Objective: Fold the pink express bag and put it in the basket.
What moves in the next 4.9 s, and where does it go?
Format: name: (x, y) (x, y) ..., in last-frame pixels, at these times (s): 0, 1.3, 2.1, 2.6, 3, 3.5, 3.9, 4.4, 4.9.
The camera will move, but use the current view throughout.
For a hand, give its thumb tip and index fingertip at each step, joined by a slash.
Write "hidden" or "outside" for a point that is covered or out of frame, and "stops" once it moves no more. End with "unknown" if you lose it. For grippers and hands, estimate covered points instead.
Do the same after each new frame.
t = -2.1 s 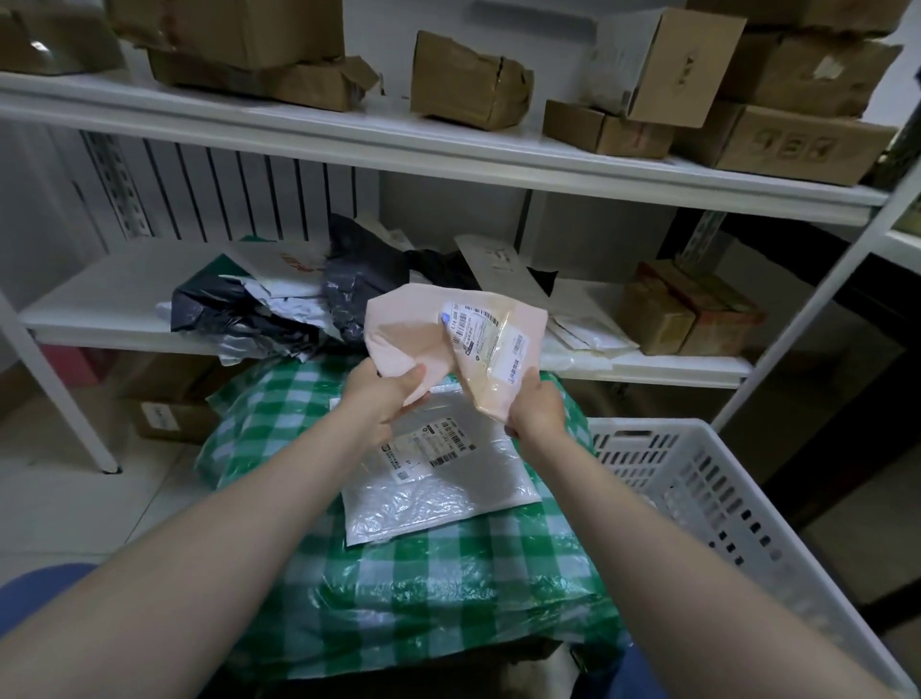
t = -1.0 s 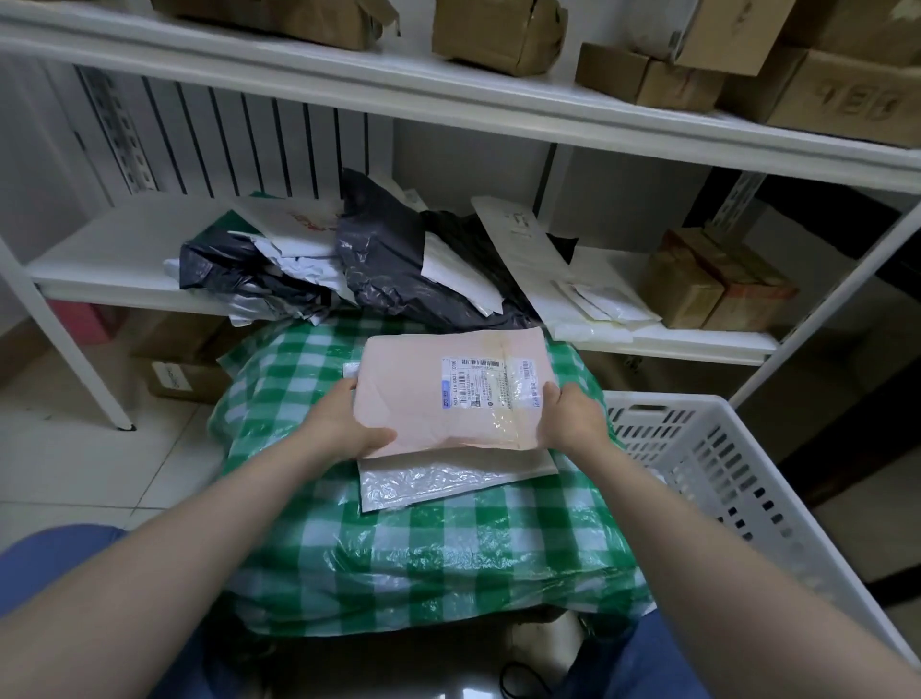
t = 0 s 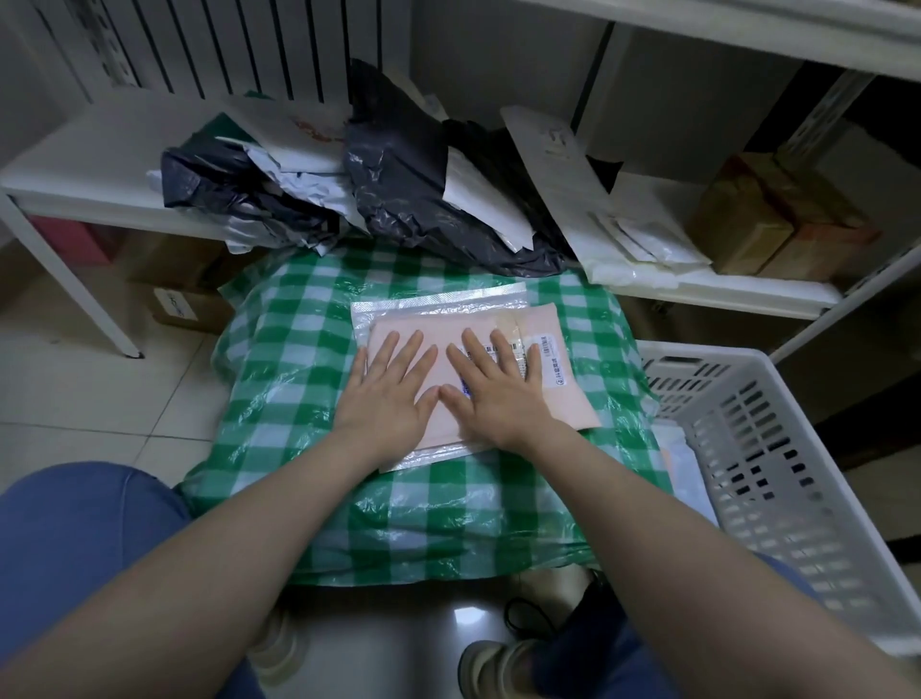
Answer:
pink express bag: (468, 375) (467, 378) (461, 361) (455, 360) stops
large white bubble mailer: (439, 304) (439, 304) (450, 436) (464, 435) stops
small white labeled bubble mailer: (633, 241) (633, 241) (633, 241) (633, 241) (633, 241) (631, 231) (545, 235) (459, 361) (446, 361)
left hand: (438, 381)/(432, 338) (454, 359)/(446, 320) (384, 318)/(361, 277) (521, 317)/(515, 269) (534, 320)/(523, 288) (531, 324)/(520, 289) (503, 243)/(437, 206) (381, 323)/(411, 310) (443, 371)/(436, 331)
right hand: (442, 382)/(451, 341) (482, 365)/(495, 329) (539, 345)/(545, 348) (569, 293)/(593, 285) (612, 238)/(631, 238) (621, 229)/(632, 220) (630, 237)/(624, 227) (523, 378)/(506, 378) (453, 369)/(468, 330)

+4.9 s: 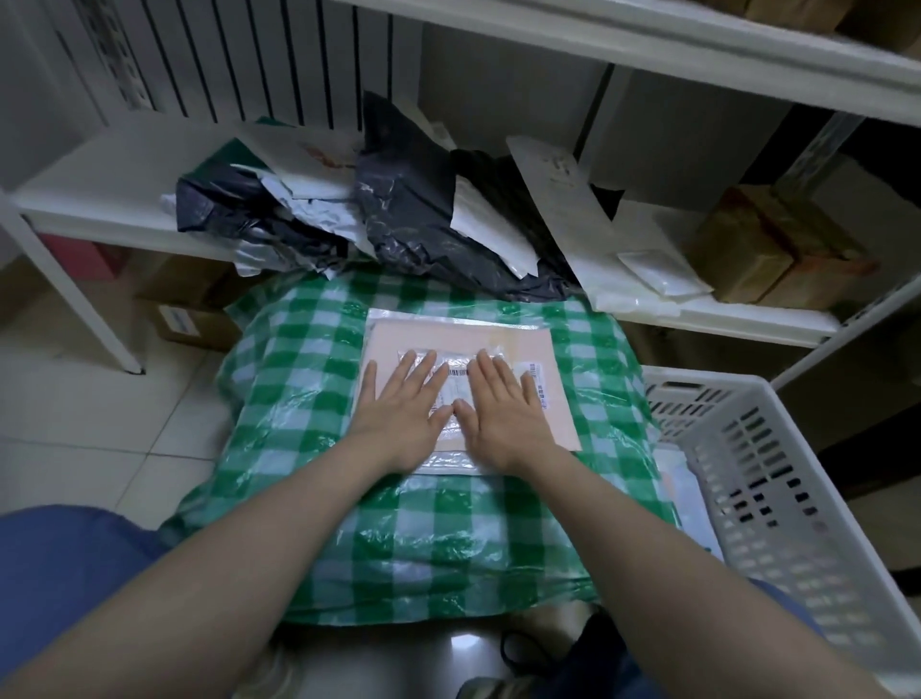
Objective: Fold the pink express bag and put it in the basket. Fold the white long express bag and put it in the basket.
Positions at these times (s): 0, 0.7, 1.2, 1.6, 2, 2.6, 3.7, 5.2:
pink express bag: (460, 378) (469, 379) (529, 367) (663, 397) (798, 468) (714, 569) (701, 558) (701, 558)
large white bubble mailer: (449, 461) (458, 466) (496, 457) (613, 473) (725, 530) (653, 611) hidden hidden
small white labeled bubble mailer: (452, 389) (458, 393) (512, 373) (651, 398) (775, 475) (721, 581) (701, 588) (701, 588)
left hand: (449, 400)/(443, 359) (430, 375)/(375, 316) (473, 341)/(441, 268) (625, 367)/(623, 296) (755, 441)/(758, 406) (677, 545)/(663, 536) (640, 370)/(634, 330) (580, 363)/(582, 331)
right hand: (459, 399)/(474, 359) (519, 390)/(547, 392) (562, 376)/(582, 392) (676, 429)/(686, 439) (801, 504)/(817, 510) (749, 572)/(754, 563) (693, 386)/(686, 391) (658, 302)/(664, 293)

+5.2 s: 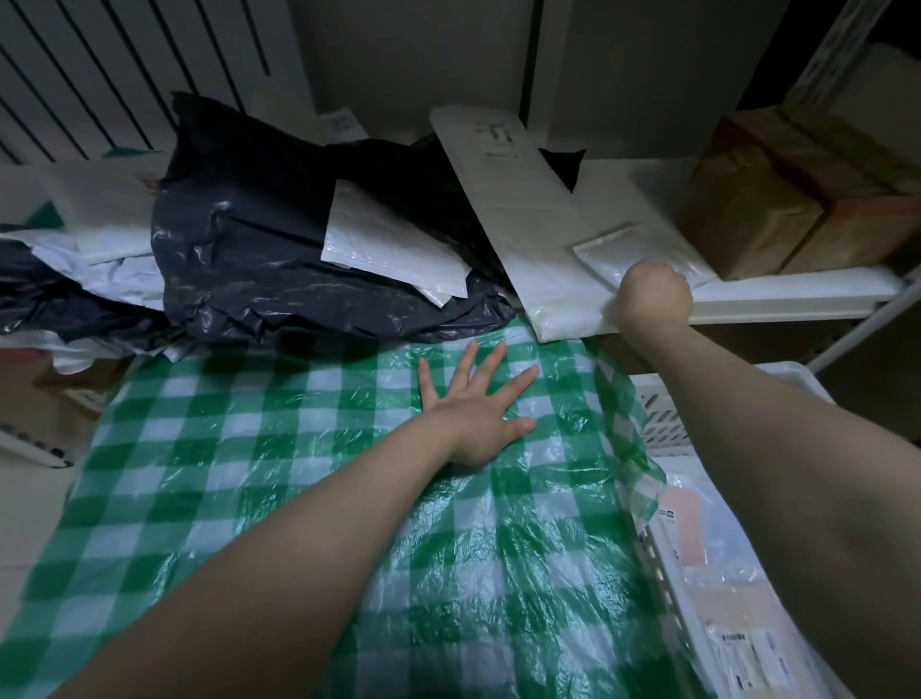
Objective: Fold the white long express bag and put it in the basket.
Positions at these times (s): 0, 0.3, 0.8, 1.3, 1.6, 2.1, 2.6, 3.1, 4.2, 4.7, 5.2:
small plain white bubble mailer: (638, 255) (610, 262) (500, 353) (325, 470) (361, 557) (359, 541) (357, 542) (366, 544) (388, 577) stops
long white express bag: (521, 216) (521, 216) (521, 216) (521, 216) (521, 216) (521, 216) (521, 216) (521, 216) (521, 216) (527, 210) (569, 220)
left hand: (531, 416)/(533, 365) (530, 419)/(523, 360) (468, 398)/(374, 311) (241, 510)/(220, 504) (287, 610)/(302, 523) (320, 550)/(330, 474) (326, 554)/(333, 479) (335, 549)/(338, 477) (453, 453)/(439, 381) (464, 460)/(450, 397) (463, 434)/(429, 359)
right hand: (638, 300)/(645, 283) (667, 282)/(662, 263) (607, 354)/(576, 360) (456, 456)/(414, 470) (450, 479)/(444, 447) (324, 555)/(347, 478) (332, 559)/(355, 483) (368, 554)/(400, 479) (502, 380)/(541, 344) (526, 330)/(556, 317) (685, 368)/(714, 356)

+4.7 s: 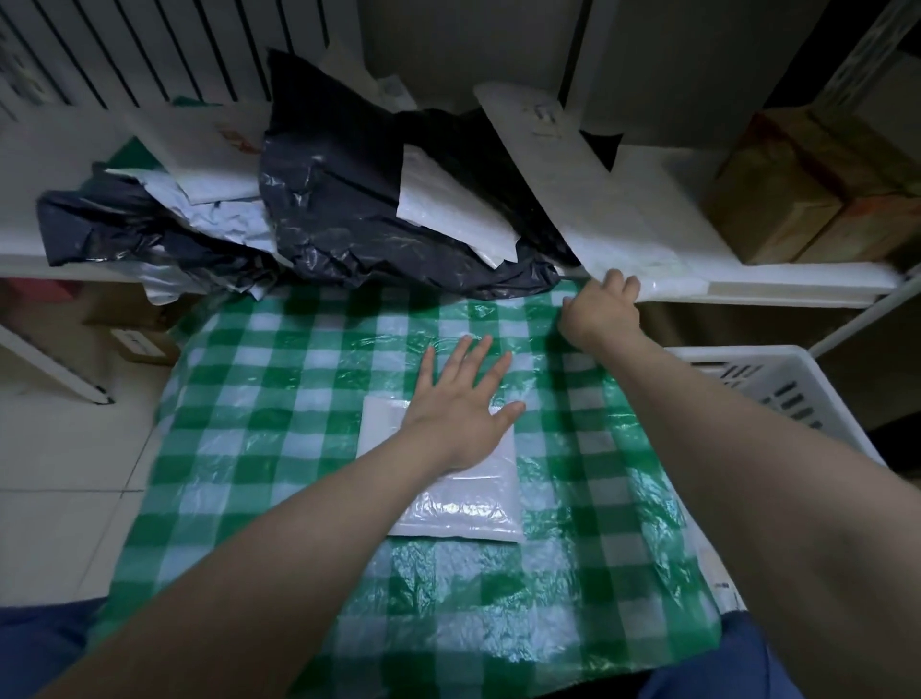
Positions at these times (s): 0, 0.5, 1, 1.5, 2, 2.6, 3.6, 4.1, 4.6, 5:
long white express bag: (568, 187) (630, 202) (663, 239) (484, 260) (320, 415) (344, 429) (345, 424) (360, 425) (367, 419) (354, 420)
left hand: (521, 397)/(506, 346) (529, 370)/(499, 308) (679, 328)/(562, 271) (579, 339)/(540, 292) (389, 472)/(373, 469) (520, 432)/(517, 366) (454, 429)/(435, 373) (353, 433)/(345, 382) (236, 414)/(189, 371) (297, 448)/(262, 374)
right hand: (572, 293)/(597, 285) (720, 327)/(744, 318) (839, 463)/(816, 455) (816, 515)/(820, 519) (652, 508)/(639, 479) (564, 424)/(590, 371) (531, 423)/(551, 377) (383, 402)/(411, 350) (348, 408)/(373, 364) (392, 405)/(419, 370)

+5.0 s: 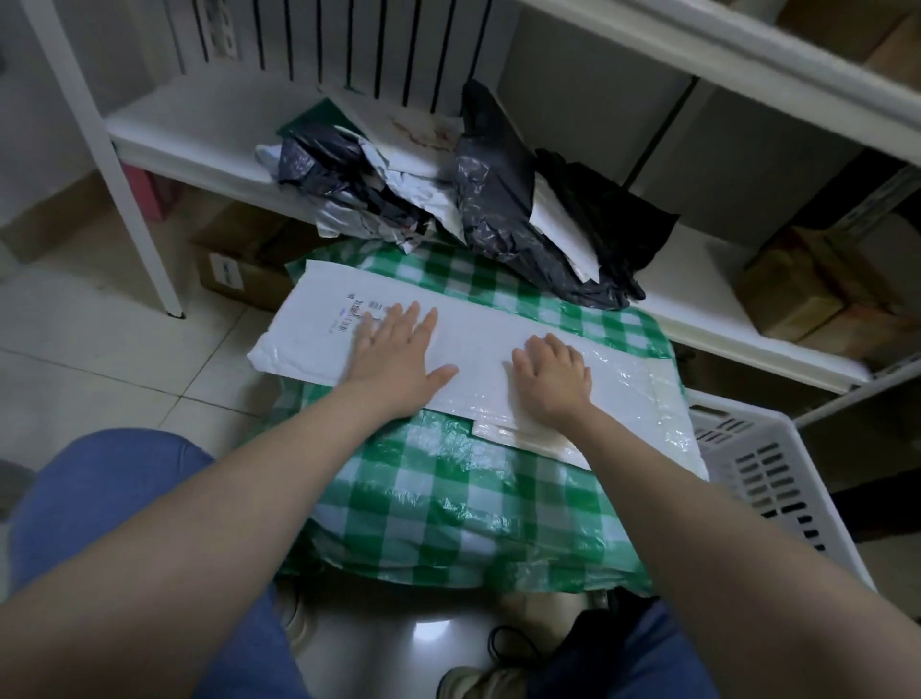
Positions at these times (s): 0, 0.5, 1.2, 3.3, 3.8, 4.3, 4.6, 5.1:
small plain white bubble mailer: (521, 440) (521, 440) (573, 415) (578, 393) (577, 388) (568, 393) (609, 396) (670, 366)
long white express bag: (475, 360) (473, 363) (475, 358) (480, 351) (487, 341) (472, 357) (542, 342) (559, 383)
left hand: (453, 360)/(431, 303) (543, 445)/(532, 365) (514, 468)/(530, 366) unknown
right hand: (518, 351)/(532, 336) (650, 445)/(646, 474) (659, 420)/(651, 421) (639, 433)/(720, 418) (592, 403)/(644, 400) (595, 418)/(613, 415) (647, 408)/(645, 402) (711, 383)/(708, 374)

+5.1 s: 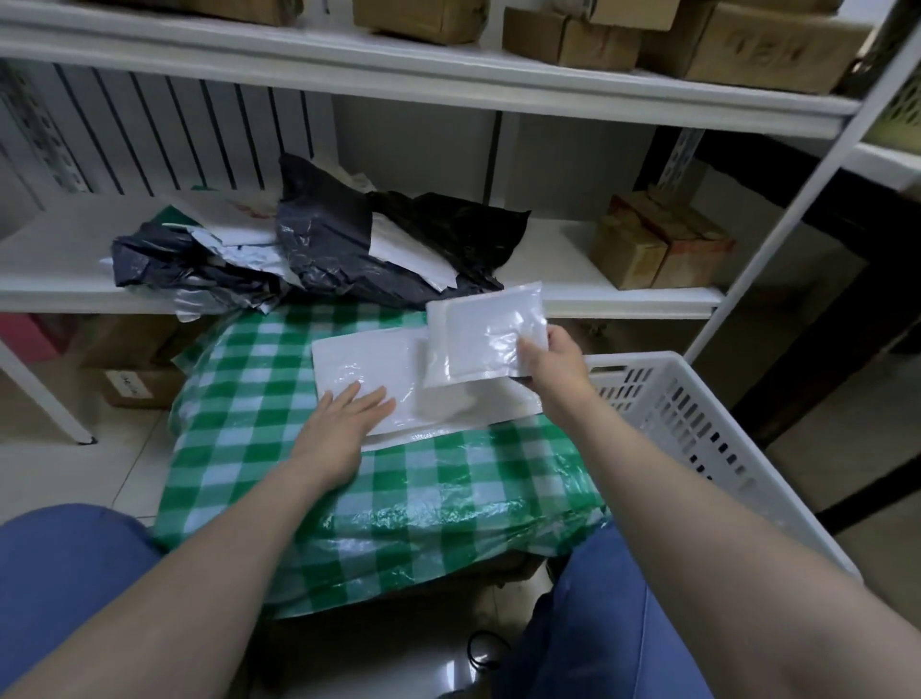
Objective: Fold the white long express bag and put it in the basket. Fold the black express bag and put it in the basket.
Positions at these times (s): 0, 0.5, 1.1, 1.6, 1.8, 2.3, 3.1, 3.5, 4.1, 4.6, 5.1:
small plain white bubble mailer: (486, 336) (400, 387) (408, 388) (464, 348) (523, 344) (655, 399) (602, 464) (607, 470) (607, 470) hidden hidden
long white express bag: (417, 382) (452, 369) (448, 372) (508, 346) (568, 338) (686, 428) (620, 505) (615, 513) (634, 482) hidden hidden
left hand: (331, 436)/(392, 387) (378, 391)/(333, 390) (384, 401)/(323, 345) (434, 355)/(387, 280) (496, 342)/(475, 266) (628, 387)/(660, 378) (582, 437)/(593, 431) (604, 441)/(605, 434) (511, 364)/(510, 337) (450, 349)/(444, 321) (447, 350)/(430, 309)
right hand: (520, 339)/(521, 333) (444, 381)/(463, 361) (515, 386)/(549, 360) (581, 350)/(612, 373) (641, 374)/(678, 384) (712, 490)/(716, 474) (621, 551)/(622, 555) (611, 548)/(614, 557) (607, 400)/(604, 413) (479, 284)/(486, 280) (495, 267)/(504, 259)

